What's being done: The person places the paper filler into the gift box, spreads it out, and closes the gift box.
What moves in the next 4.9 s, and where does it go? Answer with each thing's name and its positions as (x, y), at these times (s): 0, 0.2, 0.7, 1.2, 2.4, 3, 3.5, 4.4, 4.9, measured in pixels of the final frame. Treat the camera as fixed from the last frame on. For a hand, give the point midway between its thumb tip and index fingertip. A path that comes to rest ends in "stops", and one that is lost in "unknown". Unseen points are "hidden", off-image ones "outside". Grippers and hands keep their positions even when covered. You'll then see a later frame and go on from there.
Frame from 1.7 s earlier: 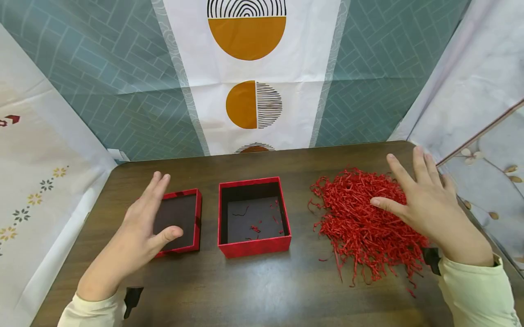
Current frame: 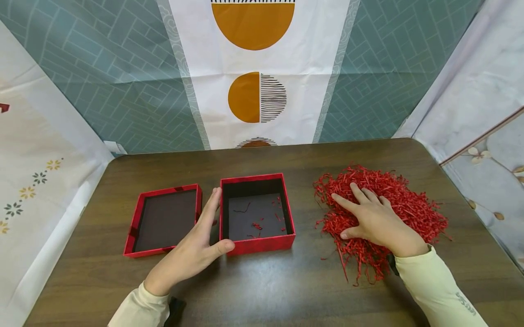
large clump of red shredded paper: (381, 211) (381, 211) (383, 212) (382, 214) (404, 182) (415, 166) (432, 140) (393, 109) (367, 89)
right hand: (334, 215) (333, 218) (347, 211) (369, 191) (423, 151) (434, 133) (451, 102) unknown

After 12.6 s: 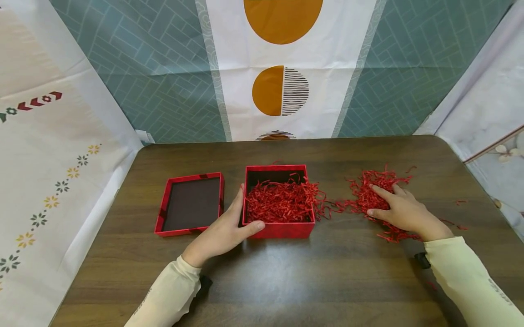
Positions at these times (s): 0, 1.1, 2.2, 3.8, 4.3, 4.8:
small clump of red shredded paper: (385, 200) (406, 189) (388, 156) hidden hidden (264, 149)
right hand: (367, 198) (410, 174) (396, 137) unknown

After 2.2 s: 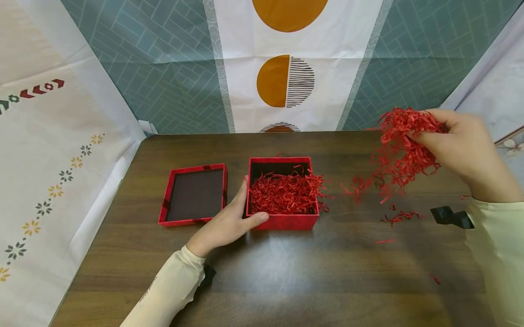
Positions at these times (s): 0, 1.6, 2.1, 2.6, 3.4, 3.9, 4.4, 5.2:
large clump of red shredded paper: (284, 193) (284, 193) (284, 193) (284, 193) (274, 194) stops
small clump of red shredded paper: (407, 145) hidden hidden (279, 136) hidden hidden hidden hidden

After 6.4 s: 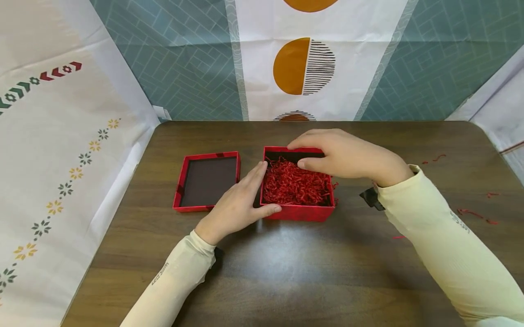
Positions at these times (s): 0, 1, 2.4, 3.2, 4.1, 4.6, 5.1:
loose red paper scraps: (428, 211) (428, 211) (428, 211) (428, 211) (428, 211) (426, 210) (402, 185)
right hand: (293, 158) (434, 187) (290, 143) (307, 163) (438, 153) (402, 177) (404, 197)

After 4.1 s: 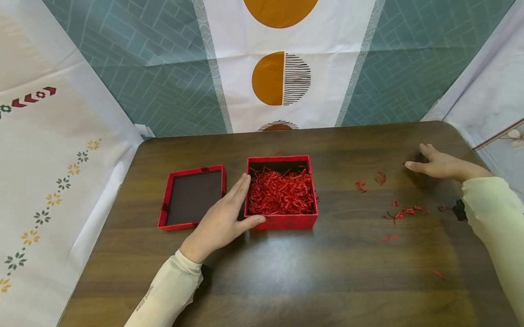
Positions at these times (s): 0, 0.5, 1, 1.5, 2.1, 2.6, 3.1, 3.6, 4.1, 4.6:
loose red paper scraps: (404, 212) (403, 210) (381, 186) (399, 207) (391, 203) (385, 204) stops
right hand: (414, 153) (383, 178) (385, 199) (462, 191) (389, 206) (437, 210) unknown

